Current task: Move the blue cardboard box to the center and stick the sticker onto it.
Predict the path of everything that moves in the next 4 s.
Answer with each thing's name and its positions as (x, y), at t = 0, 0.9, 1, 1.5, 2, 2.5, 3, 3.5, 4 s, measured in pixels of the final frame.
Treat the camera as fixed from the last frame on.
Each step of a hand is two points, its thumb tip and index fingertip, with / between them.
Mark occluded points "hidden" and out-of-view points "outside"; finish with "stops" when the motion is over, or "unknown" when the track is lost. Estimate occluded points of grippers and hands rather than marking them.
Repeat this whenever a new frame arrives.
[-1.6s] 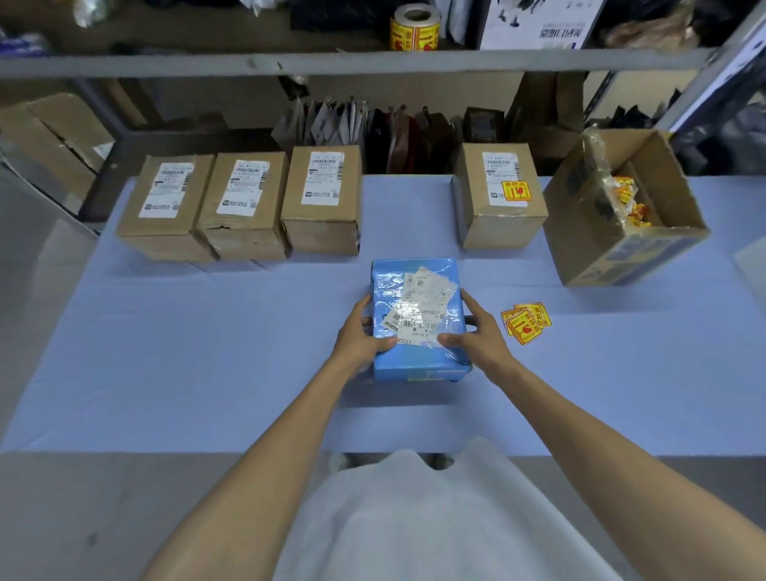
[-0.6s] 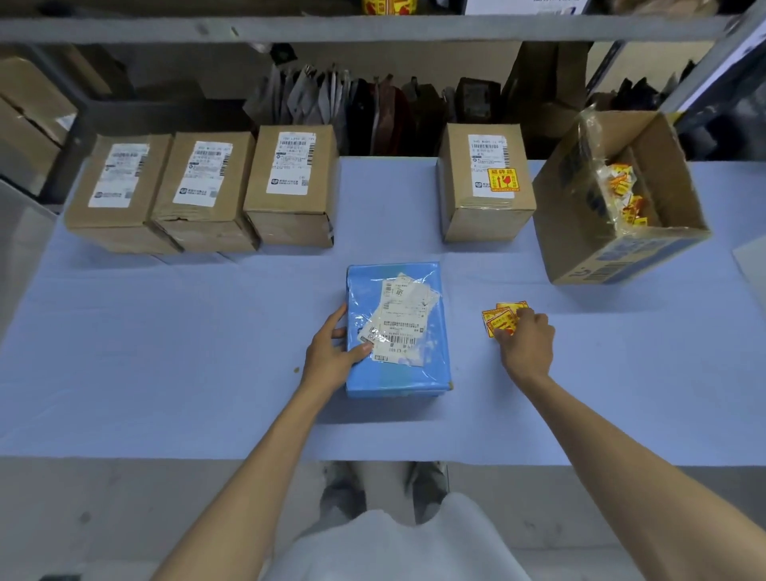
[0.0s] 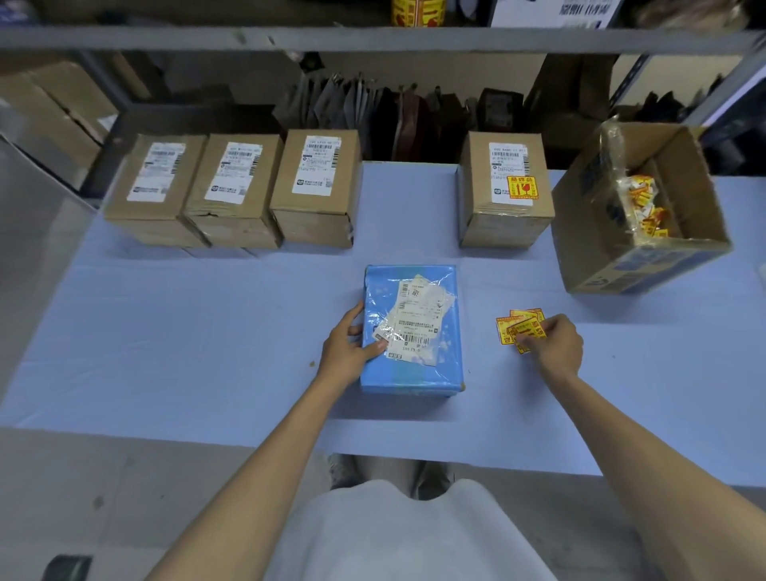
yellow and red fragile sticker: (527, 329) (534, 324) (540, 322) (462, 308) (418, 325) (426, 315) (424, 316) (424, 310) (417, 305)
left hand: (388, 345)/(366, 303) (387, 344)/(364, 303) (388, 344)/(363, 302) (386, 342)/(365, 301) (412, 307)/(412, 303) (402, 317)/(404, 317) (402, 323)/(406, 327) (401, 320)/(403, 322) (403, 311)/(407, 316)
right hand: (519, 339)/(539, 332) (526, 331)/(538, 332) (530, 325)/(543, 325) (450, 312)/(460, 311) (411, 335)/(418, 322) (424, 308)/(431, 301) (423, 308)/(432, 296) (426, 300)/(431, 289) (425, 295)/(440, 276)

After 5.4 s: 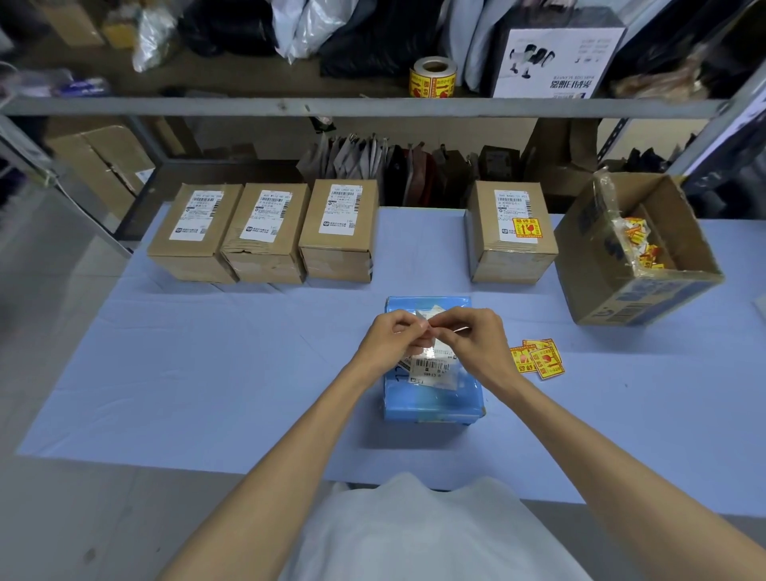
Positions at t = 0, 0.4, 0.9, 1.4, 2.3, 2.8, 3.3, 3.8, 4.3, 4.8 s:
yellow and red fragile sticker: (429, 329) (427, 321) (430, 329) (429, 324) (428, 320) (428, 320) (431, 310) (429, 308) (430, 308) (433, 335)
left hand: (424, 320)/(428, 327) (425, 328)/(434, 334) (424, 325)/(434, 332) (418, 315)/(427, 327) (389, 304)/(388, 328) (379, 305)/(397, 319) (394, 331)/(409, 321) (407, 296)/(415, 313) (415, 307)/(415, 311) (433, 314)/(431, 312)
right hand: (433, 330)/(429, 325) (437, 332)/(438, 327) (436, 325)/(431, 329) (436, 322)/(431, 329) (451, 314)/(444, 318) (450, 310)/(444, 314) (453, 301)/(446, 307) (444, 313)/(437, 305) (448, 317)/(449, 311) (445, 322)/(435, 321)

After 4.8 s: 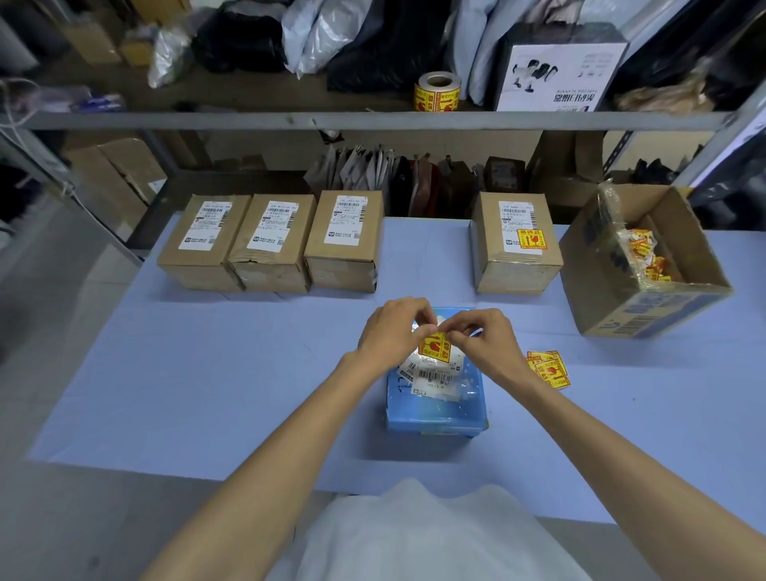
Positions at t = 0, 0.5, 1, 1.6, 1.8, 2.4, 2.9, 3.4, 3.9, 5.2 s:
yellow and red fragile sticker: (436, 346) (442, 327) (440, 327) (451, 360) (451, 371) (455, 380) stops
left hand: (435, 325)/(434, 323) (427, 317)/(431, 320) (426, 324)/(427, 326) (441, 361)/(430, 352) (441, 370)/(423, 361) (444, 378)/(425, 372) (446, 381)/(423, 375) (451, 382)/(422, 374) (447, 387)/(443, 371) (390, 345)/(396, 326)
right hand: (448, 334)/(437, 332) (466, 326)/(469, 318) (457, 333)/(458, 336) (468, 364)/(469, 362) (471, 377)/(471, 377) (474, 382)/(474, 385) (470, 384)/(471, 386) (469, 384)/(473, 386) (460, 383)/(461, 373) (476, 352)/(473, 350)

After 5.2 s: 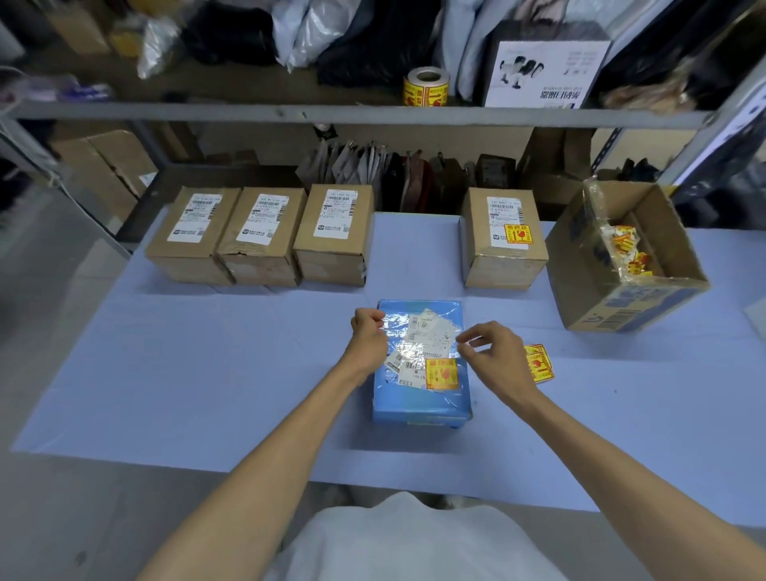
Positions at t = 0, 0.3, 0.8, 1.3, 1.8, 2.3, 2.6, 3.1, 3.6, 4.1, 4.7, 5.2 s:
blue cardboard box: (421, 362) (421, 362) (421, 362) (421, 362) (421, 362) (421, 362) (421, 362) (421, 362) (421, 362) (422, 360) (421, 318) (425, 246)
yellow and red fragile sticker: (442, 374) (442, 374) (442, 374) (442, 374) (442, 374) (442, 374) (442, 374) (442, 374) (442, 374) (442, 374) (439, 327) (442, 250)
white sticker backing paper: hidden (413, 292) (441, 262) (442, 256) (465, 248) (558, 230) hidden hidden hidden hidden hidden hidden
left hand: (377, 336)/(383, 317) (413, 285)/(416, 284) (444, 274)/(444, 256) (442, 255)/(446, 260) (466, 241)/(463, 242) (551, 234)/(551, 227) (625, 231)/(633, 222) (634, 206)/(637, 186) (517, 249)/(512, 235) (396, 347)/(377, 324) (398, 336)/(385, 303) (407, 258)/(404, 231)
right hand: (461, 344)/(458, 341) (416, 299)/(416, 289) (450, 264)/(442, 258) (443, 255)/(446, 249) (466, 251)/(464, 241) (566, 219)/(560, 229) (642, 217)/(640, 221) (694, 219)/(680, 202) (559, 247)/(555, 236) (457, 336)/(470, 316) (433, 349)/(453, 309) (438, 264)/(448, 236)

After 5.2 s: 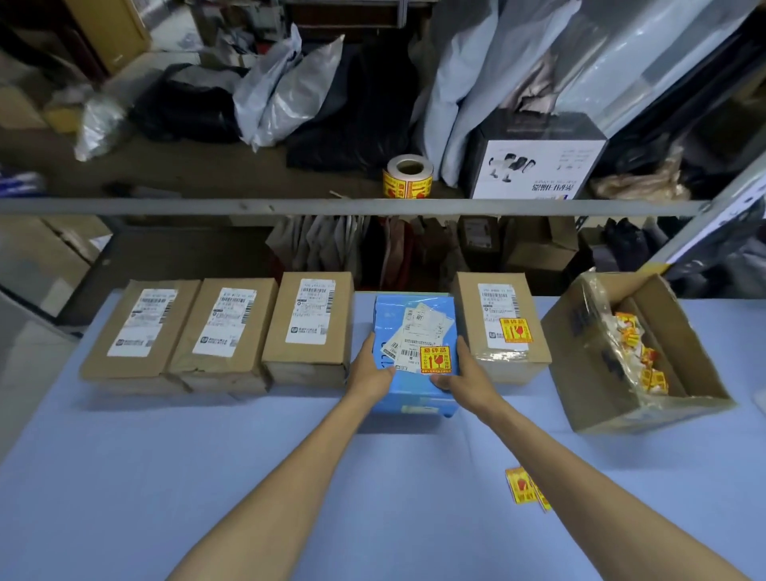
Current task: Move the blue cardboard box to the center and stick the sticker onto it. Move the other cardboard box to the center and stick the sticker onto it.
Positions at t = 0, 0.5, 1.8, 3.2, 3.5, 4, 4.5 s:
blue cardboard box: (415, 351) (411, 335) stops
yellow and red fragile sticker: (436, 359) (429, 344) stops
brown cardboard box with white label: (310, 326) (310, 326) (312, 414) (426, 491) stops
yellow and red fragile sticker: (547, 482) (547, 482) (547, 482) (547, 482) (548, 477) (551, 487) (438, 460)
left hand: (396, 368)/(390, 334) (391, 353)/(382, 321) (288, 436)/(265, 412) (400, 504)/(373, 450) (397, 502)/(374, 449) (402, 504)/(375, 450) (431, 465)/(424, 458)
right hand: (432, 377)/(441, 341) (428, 362)/(454, 319) (320, 439)/(348, 400) (453, 512)/(467, 454) (554, 497)/(560, 478) (547, 501)/(558, 498) (434, 477)/(433, 461)

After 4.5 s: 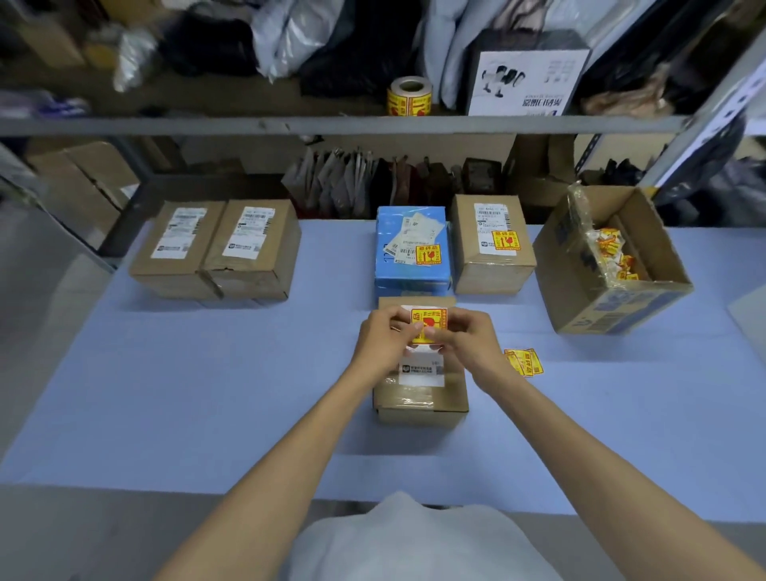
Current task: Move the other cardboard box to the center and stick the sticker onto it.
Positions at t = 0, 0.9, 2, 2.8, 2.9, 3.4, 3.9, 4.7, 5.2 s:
yellow and red fragile sticker: (429, 325) (418, 334) (425, 315) (411, 319) (411, 319) (411, 319) (411, 320) (410, 326) (410, 326)
left hand: (421, 320)/(416, 318) (395, 322)/(399, 324) (407, 321)/(411, 331) (407, 312)/(415, 317) (406, 310)/(414, 316) (405, 312)/(412, 314) (401, 312)/(409, 315) (405, 315)/(409, 318) (401, 318)/(407, 320)
right hand: (424, 329)/(423, 320) (425, 322)/(428, 323) (426, 316)/(429, 306) (419, 312)/(409, 312) (419, 311)/(407, 309) (415, 312)/(409, 316) (415, 313)/(408, 316) (413, 312)/(409, 323) (415, 314)/(409, 323)

